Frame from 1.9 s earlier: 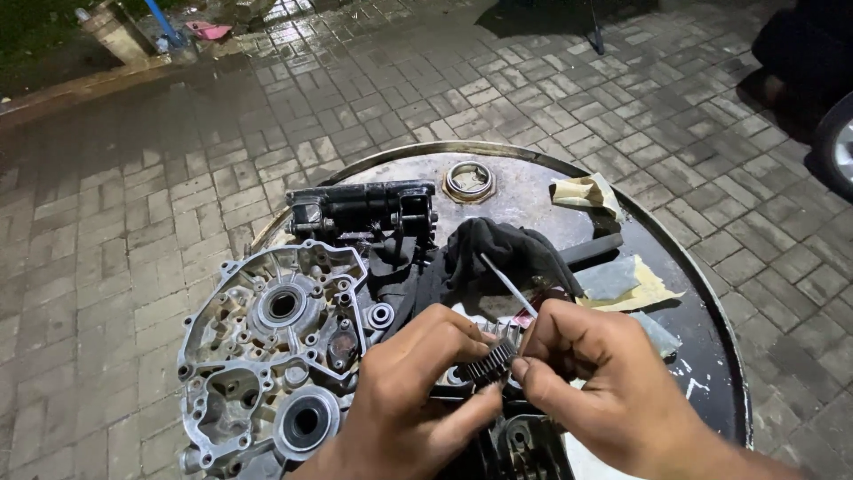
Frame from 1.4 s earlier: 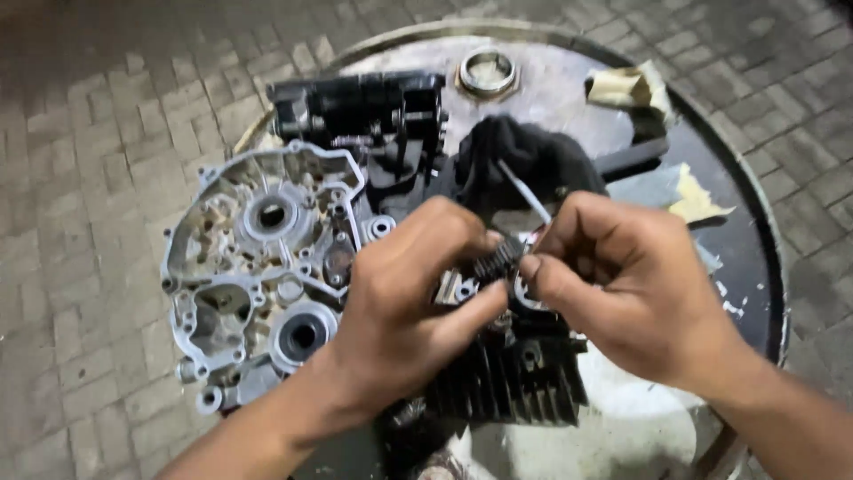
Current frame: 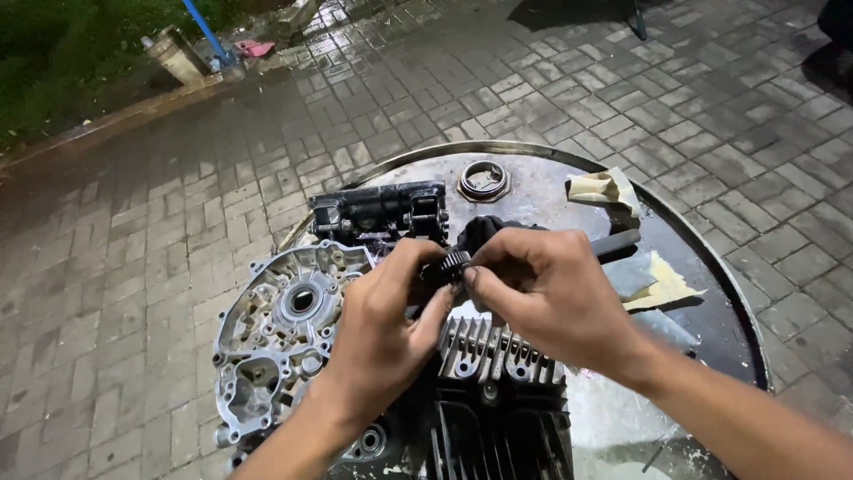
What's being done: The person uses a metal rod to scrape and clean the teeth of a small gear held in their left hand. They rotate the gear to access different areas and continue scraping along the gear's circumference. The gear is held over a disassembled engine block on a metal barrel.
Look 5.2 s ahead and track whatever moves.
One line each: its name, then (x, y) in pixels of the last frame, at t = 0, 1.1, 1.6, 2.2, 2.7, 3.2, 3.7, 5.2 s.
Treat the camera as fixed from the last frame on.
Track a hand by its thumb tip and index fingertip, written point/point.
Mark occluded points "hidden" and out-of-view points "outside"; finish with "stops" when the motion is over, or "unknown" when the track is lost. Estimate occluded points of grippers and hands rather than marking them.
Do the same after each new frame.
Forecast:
small metal gear: (452, 265) (456, 273) (461, 282) (461, 293) (462, 289) (459, 291) (458, 288) (451, 290)
small folded piece of sandpaper: (471, 283) (494, 274) (488, 279) (490, 285) (488, 285) (485, 282) (483, 280) (486, 273)
left hand: (452, 292)/(447, 261) (450, 275)/(462, 239) (465, 296)/(469, 244) (472, 305)/(460, 259) (464, 297)/(470, 243) (472, 302)/(461, 265) (468, 298)/(464, 247) (466, 300)/(467, 252)
right hand: (461, 277)/(468, 290) (494, 270)/(493, 272) (483, 284)/(496, 295) (488, 297)/(495, 293) (488, 297)/(492, 293) (488, 295)/(489, 289) (484, 289)/(488, 284) (488, 286)/(494, 272)

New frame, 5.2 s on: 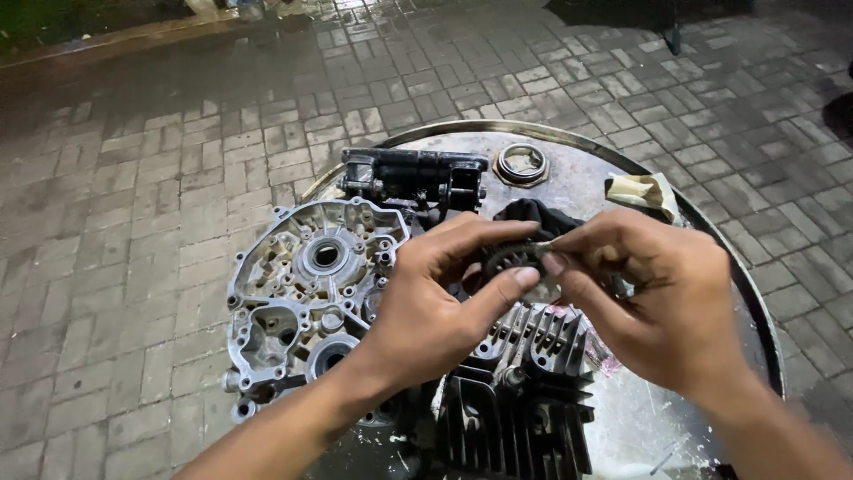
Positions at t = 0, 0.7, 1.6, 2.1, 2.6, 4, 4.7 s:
small metal gear: (513, 265) (516, 259) (523, 268) (515, 264) (514, 262) (527, 273) (533, 254)
small folded piece of sandpaper: (545, 255) (546, 259) (547, 253) (540, 255) (536, 257) (546, 245) (560, 236)
left hand: (530, 278)/(535, 228) (537, 278)/(522, 221) (544, 284)/(533, 242) (537, 284)/(534, 246) (539, 279)/(534, 216) (549, 288)/(560, 239) (549, 283)/(539, 247)
right hand: (545, 268)/(555, 255) (547, 272)/(557, 262) (548, 268)/(558, 260) (545, 275)/(552, 264) (542, 277)/(550, 267) (550, 256)/(558, 251) (560, 249)/(568, 239)

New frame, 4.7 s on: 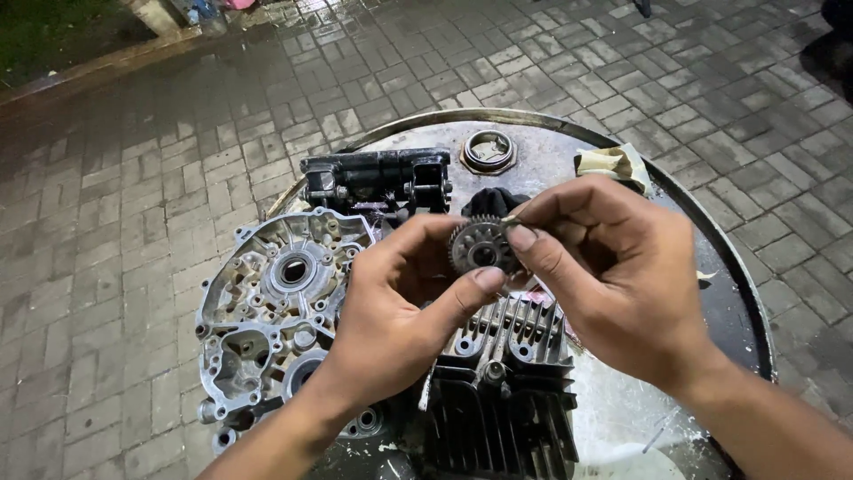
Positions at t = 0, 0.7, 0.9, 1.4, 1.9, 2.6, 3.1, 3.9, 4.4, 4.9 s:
small metal gear: (482, 249) (466, 251) (480, 268) (469, 240) (473, 255) (478, 264) (474, 245) (469, 255) (477, 249) (482, 250)
small folded piece of sandpaper: (510, 227) (499, 249) (500, 242) (504, 236) (504, 244) (505, 247) (507, 241) (502, 245) (512, 243) (519, 235)
left hand: (499, 278)/(491, 241) (475, 268)/(474, 206) (499, 284)/(498, 226) (478, 269)/(459, 196) (489, 280)/(466, 205) (495, 285)/(489, 235) (479, 268)/(470, 228) (478, 272)/(491, 207) (485, 273)/(466, 232) (491, 280)/(475, 244)
right hand: (512, 241)/(519, 229) (499, 265)/(499, 253) (504, 254)/(505, 249) (506, 249)/(510, 240) (512, 254)/(516, 252) (511, 259)/(514, 251) (511, 252)/(519, 250) (508, 255)/(516, 250) (519, 252)/(527, 251) (525, 246)/(532, 235)

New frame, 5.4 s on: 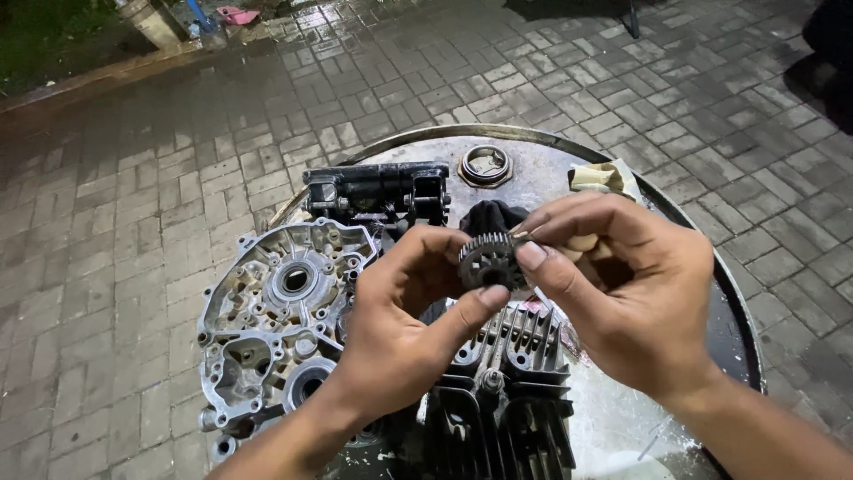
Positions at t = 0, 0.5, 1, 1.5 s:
small metal gear: (490, 263) (473, 250) (475, 261) (471, 260)
small folded piece of sandpaper: (522, 240) (513, 262) (513, 276) (503, 276)
left hand: (502, 296)/(483, 267) (478, 276)/(467, 244) (478, 272)/(483, 231) (469, 266)/(479, 231)
right hand: (526, 250)/(532, 241) (520, 266)/(528, 265) (505, 274)/(515, 273) (508, 276)/(517, 270)

